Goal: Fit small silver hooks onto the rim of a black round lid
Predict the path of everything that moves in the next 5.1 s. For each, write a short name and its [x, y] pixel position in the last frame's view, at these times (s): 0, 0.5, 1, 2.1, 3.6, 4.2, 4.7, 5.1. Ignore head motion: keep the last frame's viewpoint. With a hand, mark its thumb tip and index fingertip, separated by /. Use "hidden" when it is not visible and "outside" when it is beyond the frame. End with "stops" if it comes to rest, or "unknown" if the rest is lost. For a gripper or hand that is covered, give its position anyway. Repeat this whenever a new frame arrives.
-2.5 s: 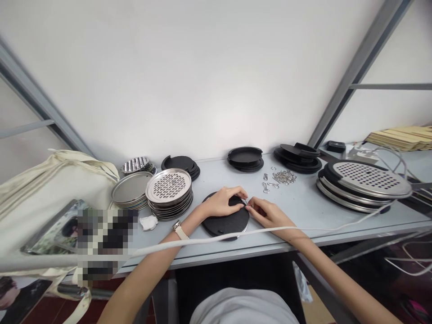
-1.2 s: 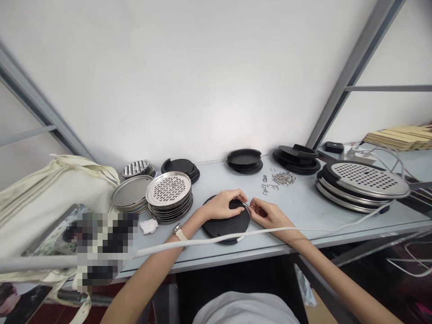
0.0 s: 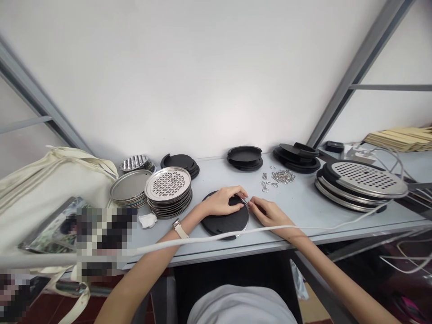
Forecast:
left hand: [243, 206]/[250, 199] [244, 207]/[249, 198] [244, 207]/[250, 199] [244, 206]/[251, 196] [244, 198]/[248, 197] [242, 197]/[246, 195] [244, 206]/[248, 198] [245, 207]/[252, 201]
right hand: [250, 205]/[255, 213] [249, 206]/[252, 211] [249, 207]/[253, 212] [250, 206]/[254, 212] [250, 204]/[247, 202] [249, 204]/[254, 213] stops

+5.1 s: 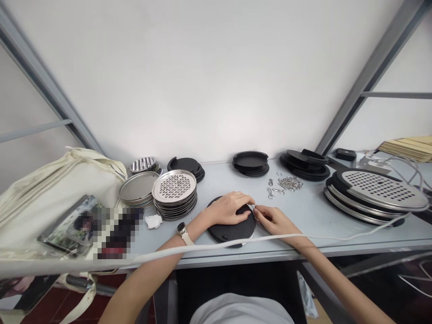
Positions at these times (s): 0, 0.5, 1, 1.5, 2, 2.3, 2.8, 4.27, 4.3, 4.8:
right hand: [253, 211]/[261, 222] [253, 212]/[258, 221] [253, 211]/[259, 217] [254, 212]/[254, 212] [256, 210]/[254, 208] [256, 210]/[254, 210] [255, 210]/[258, 215] [254, 211]/[254, 210] stops

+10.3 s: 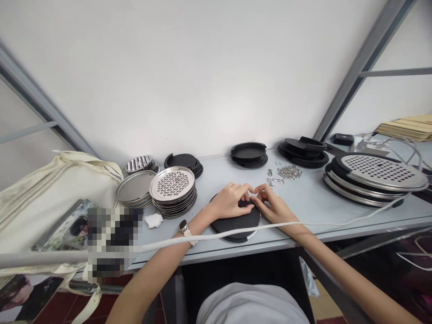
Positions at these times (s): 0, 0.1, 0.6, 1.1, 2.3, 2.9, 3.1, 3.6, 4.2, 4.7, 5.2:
left hand: [251, 206]/[255, 195] [252, 206]/[255, 195] [251, 201]/[252, 191] [251, 207]/[254, 197] [251, 207]/[254, 197] [252, 206]/[255, 196] [252, 207]/[257, 199] [252, 207]/[258, 197] [252, 208]/[258, 193] [251, 208]/[258, 187] [252, 205]/[256, 185]

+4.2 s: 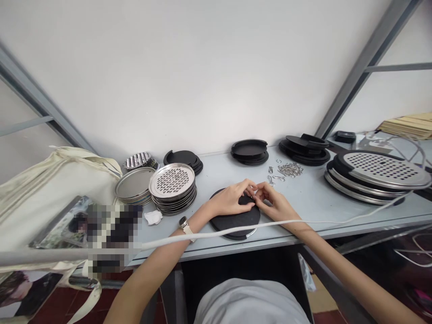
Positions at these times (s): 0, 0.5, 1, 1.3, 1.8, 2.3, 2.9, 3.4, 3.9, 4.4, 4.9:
left hand: [252, 205]/[258, 190] [251, 205]/[259, 184] [252, 203]/[257, 182] [251, 201]/[255, 181] [250, 200]/[254, 181] [250, 199]/[254, 181] [249, 198]/[253, 181] [248, 196]/[254, 184] [243, 189]/[246, 186] [248, 197]/[243, 199] [250, 202]/[244, 200]
right hand: [255, 198]/[254, 193] [256, 197]/[253, 194] [256, 199]/[253, 190] [255, 198]/[253, 190] [254, 203]/[250, 190] [259, 201]/[251, 189] [260, 200]/[254, 188] [258, 198]/[253, 197] [255, 195]/[261, 204] [253, 195]/[259, 206] [253, 197]/[256, 209]

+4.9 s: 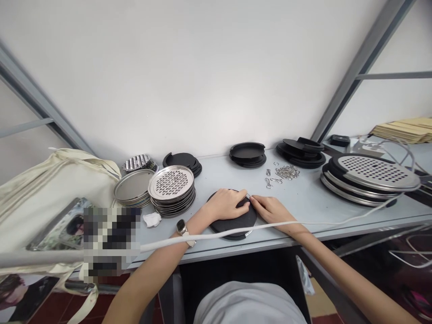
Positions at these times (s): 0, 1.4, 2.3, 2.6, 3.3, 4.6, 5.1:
left hand: [249, 204]/[242, 202] [249, 205]/[251, 199] [249, 205]/[251, 198] [250, 204]/[251, 199] [249, 205]/[252, 198] [250, 204]/[252, 197] [248, 204]/[250, 194]
right hand: [251, 199]/[255, 211] [254, 201]/[258, 209] [252, 201]/[259, 210] [253, 201]/[260, 210] [253, 200]/[260, 209] [253, 200]/[261, 210] [258, 193]/[262, 203]

